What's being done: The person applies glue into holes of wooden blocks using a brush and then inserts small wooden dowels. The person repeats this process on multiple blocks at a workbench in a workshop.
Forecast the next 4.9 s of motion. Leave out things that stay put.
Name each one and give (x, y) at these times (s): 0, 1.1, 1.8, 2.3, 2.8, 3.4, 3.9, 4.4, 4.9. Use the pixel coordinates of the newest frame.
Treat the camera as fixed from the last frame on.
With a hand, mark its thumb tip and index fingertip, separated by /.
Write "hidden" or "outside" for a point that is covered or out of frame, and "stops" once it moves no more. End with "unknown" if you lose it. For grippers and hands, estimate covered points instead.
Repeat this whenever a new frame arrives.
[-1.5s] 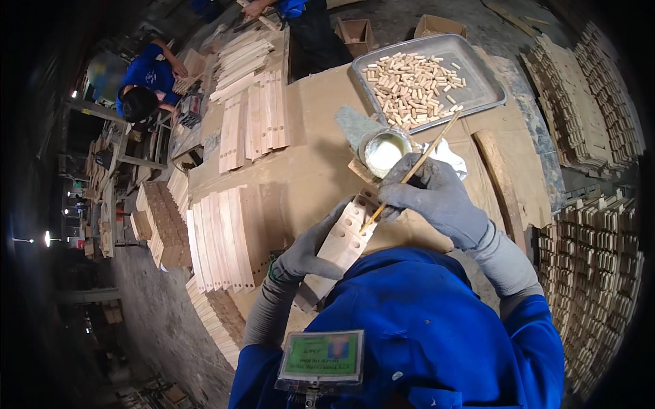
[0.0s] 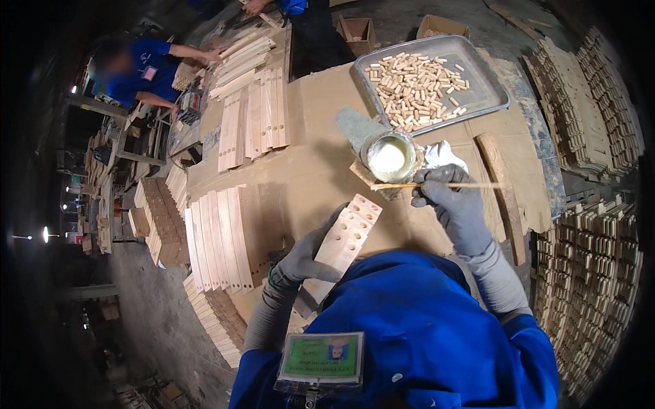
thin wooden glue brush: (435, 185) (421, 167) (413, 179) (430, 170) (425, 184) (437, 157) (517, 108) (528, 115) (519, 133)
bundle of drilled wooden blocks: (340, 248) (347, 254) (344, 259) (346, 254) (344, 251) (332, 232) (300, 132) (321, 103) (321, 95)
left hand: (337, 281)/(347, 213) (348, 284)/(356, 208) (354, 280)/(361, 206) (352, 277)/(361, 203) (349, 275)/(357, 200) (338, 255)/(347, 189) (300, 97)/(309, 92) (337, 92)/(309, 77) (352, 227)/(335, 203)
right hand: (431, 182)/(431, 180) (393, 176)/(393, 167) (387, 191)/(384, 183) (403, 182)/(397, 171) (396, 209)/(391, 194) (412, 167)/(412, 159) (505, 99)/(501, 101) (511, 107)/(508, 111) (514, 124)/(511, 119)

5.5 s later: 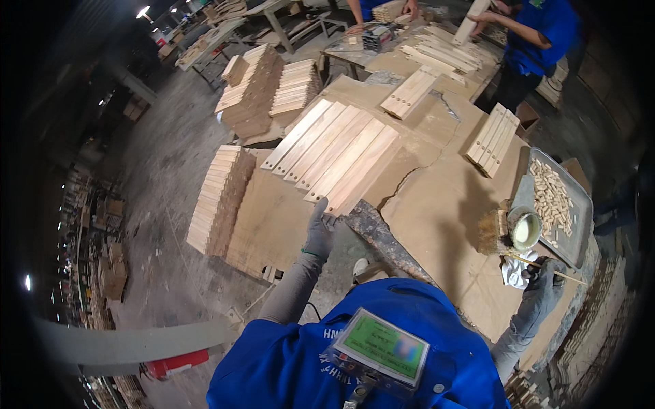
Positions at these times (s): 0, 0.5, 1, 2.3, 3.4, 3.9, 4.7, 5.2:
thin wooden glue brush: (545, 269) (526, 262) (509, 229) (402, 151) (465, 257) (535, 285) (511, 226) (559, 285)
bundle of drilled wooden blocks: (355, 169) (360, 163) (358, 162) (360, 153) (419, 211) (432, 203) (515, 222) (420, 172)
left hand: (325, 206)/(331, 201) (329, 202)/(336, 200) (330, 201)/(338, 199) (325, 202)/(337, 198) (374, 261)/(359, 218) (438, 197)/(420, 144) (470, 246)/(458, 186) (397, 199)/(393, 148)
right hand: (549, 264)/(548, 260) (532, 257)/(531, 254) (511, 225)/(512, 218) (397, 154)/(396, 141) (455, 259)/(454, 238) (526, 271)/(529, 256) (495, 212)/(498, 184) (555, 275)/(555, 271)

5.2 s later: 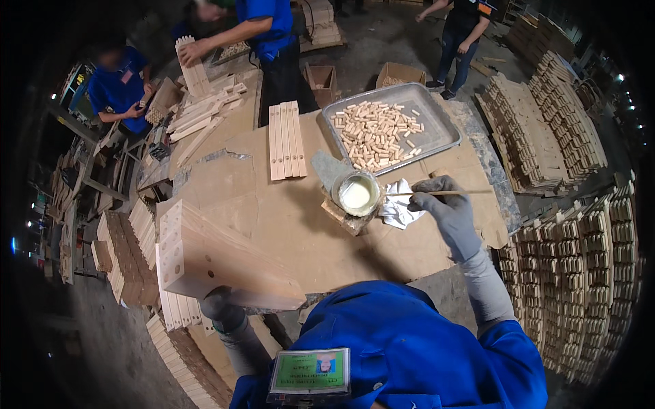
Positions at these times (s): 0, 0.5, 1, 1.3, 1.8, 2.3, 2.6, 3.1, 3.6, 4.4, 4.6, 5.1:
thin wooden glue brush: (435, 193) (403, 205) (397, 232) (396, 228) (391, 185) (384, 154) (376, 153) (393, 158) (386, 158) (393, 228) (396, 238) (390, 245)
bundle of drilled wooden blocks: (225, 261) (262, 256) (288, 257) (293, 258) (316, 258) (329, 269) (332, 270) (328, 266) (329, 267) (290, 255) (293, 255) (299, 255)
left hand: (236, 290)/(207, 252) (274, 291)/(256, 241) (302, 292)/(276, 230) (308, 293)/(277, 227) (332, 294)/(304, 223) (340, 308)/(317, 226) (343, 309)/(319, 227) (338, 306)/(312, 226) (339, 304)/(313, 226) (303, 286)/(287, 234) (305, 284)/(283, 228) (312, 286)/(286, 223)
right hand: (419, 194)/(418, 188) (383, 206)/(387, 199) (383, 229)/(384, 220) (381, 226)/(382, 217) (396, 180)/(394, 176) (355, 174)/(358, 166) (347, 180)/(352, 175) (370, 171)/(370, 166) (362, 177)/(363, 170) (374, 218)/(381, 212) (384, 238)/(386, 228) (373, 234)/(377, 226)

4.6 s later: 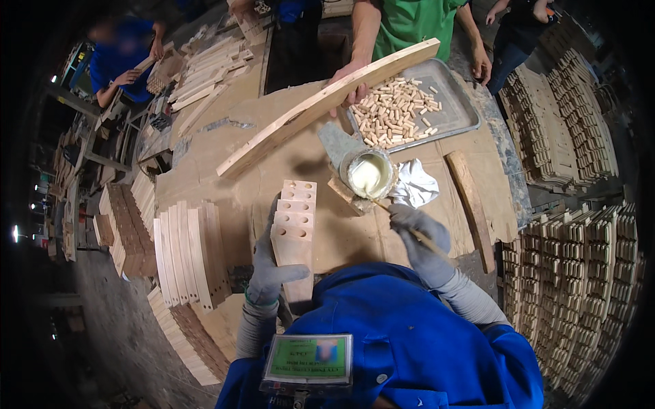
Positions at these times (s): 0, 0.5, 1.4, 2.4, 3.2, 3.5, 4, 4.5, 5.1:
thin wooden glue brush: (407, 227) (401, 233) (395, 137) (401, 144) (398, 226) (421, 147) (391, 145) (398, 137) (386, 132)
bundle of drilled wooden blocks: (295, 238) (302, 239) (336, 250) (331, 245) (306, 238) (324, 241) (330, 245) (334, 245) (336, 242)
left hand: (307, 271)/(286, 207) (315, 275)/(289, 202) (342, 289)/(325, 203) (340, 284)/(317, 199) (319, 273)/(292, 201) (335, 278)/(309, 198) (340, 280)/(315, 200) (342, 278)/(319, 201) (342, 275)/(322, 198)
right hand: (395, 226)/(398, 215) (383, 220)/(389, 212) (362, 160)/(368, 153) (380, 158)/(379, 154) (376, 216)/(384, 204) (404, 145)/(407, 145) (362, 171)/(366, 161) (369, 152)/(373, 149) (356, 156)/(362, 151)

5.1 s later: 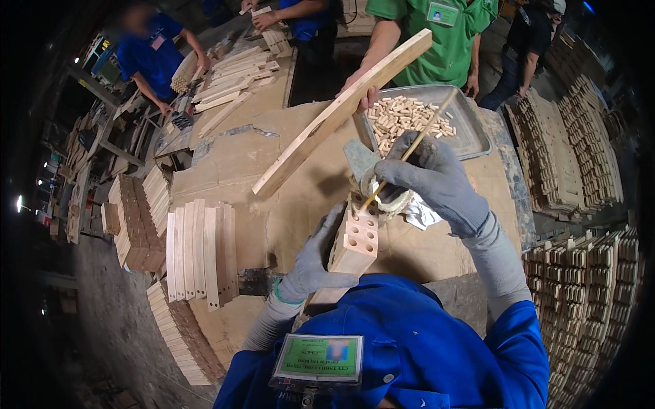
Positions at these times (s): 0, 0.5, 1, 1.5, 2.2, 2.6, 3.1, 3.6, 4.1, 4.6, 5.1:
thin wooden glue brush: (409, 150) (402, 162) (409, 162) (403, 156) (407, 161) (439, 160) (421, 234) (422, 169) (415, 174) (408, 179) (435, 136)
bundle of drilled wooden blocks: (352, 249) (350, 247) (346, 245) (347, 243) (345, 241) (337, 240) (328, 240) (344, 241) (346, 246) (345, 249) (311, 235)
left hand: (356, 280)/(341, 208) (356, 276)/(342, 205) (354, 272)/(336, 202) (357, 267)/(340, 199) (357, 269)/(339, 203) (347, 269)/(329, 207) (338, 267)/(319, 207) (357, 267)/(335, 199) (358, 272)/(336, 204) (356, 277)/(335, 205) (319, 271)/(301, 200)
right hand: (382, 169)/(386, 166) (373, 181)/(376, 177) (386, 173)/(389, 174) (377, 172)/(379, 174) (388, 178)/(388, 171) (422, 164)/(420, 163) (403, 231)/(409, 220) (407, 169)/(403, 172) (392, 195)/(385, 188) (390, 202)/(387, 193) (426, 136)/(424, 133)

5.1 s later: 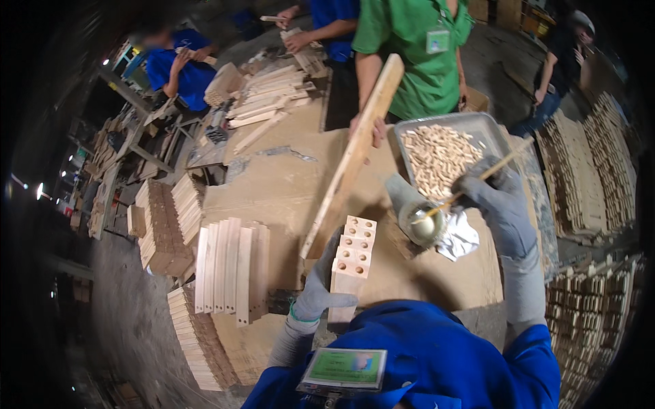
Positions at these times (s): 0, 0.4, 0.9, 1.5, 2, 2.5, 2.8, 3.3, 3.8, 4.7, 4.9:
thin wooden glue brush: (476, 181) (493, 176) (511, 184) (509, 195) (476, 228) (470, 227) (472, 234) (466, 244) (463, 249) (458, 255) (458, 262)
bundle of drilled wooden blocks: (350, 266) (256, 192) (294, 166) stops
long curved wooden plank: (354, 155) (354, 155) (354, 155) (354, 155) (354, 155) (363, 179) (363, 181) (363, 196) (333, 216) (299, 282) (298, 294)
left hand: (357, 302)/(342, 231) (248, 173)/(250, 148) (311, 148)/(285, 131) (285, 215)/(273, 191) (324, 288)/(288, 266) (334, 289)/(314, 275) (331, 284)/(319, 274) (320, 285)/(311, 278) (261, 312)/(255, 304) (202, 369)/(191, 356) (187, 379)/(175, 364)
right hand: (468, 181)/(465, 176) (496, 169)/(494, 167) (511, 180)/(511, 174) (507, 194)/(505, 191) (478, 225)/(474, 221) (462, 226)/(464, 221) (468, 233)/(470, 228) (461, 242)/(462, 236) (456, 246)/(458, 240) (446, 250)/(448, 245) (451, 257)/(455, 252)

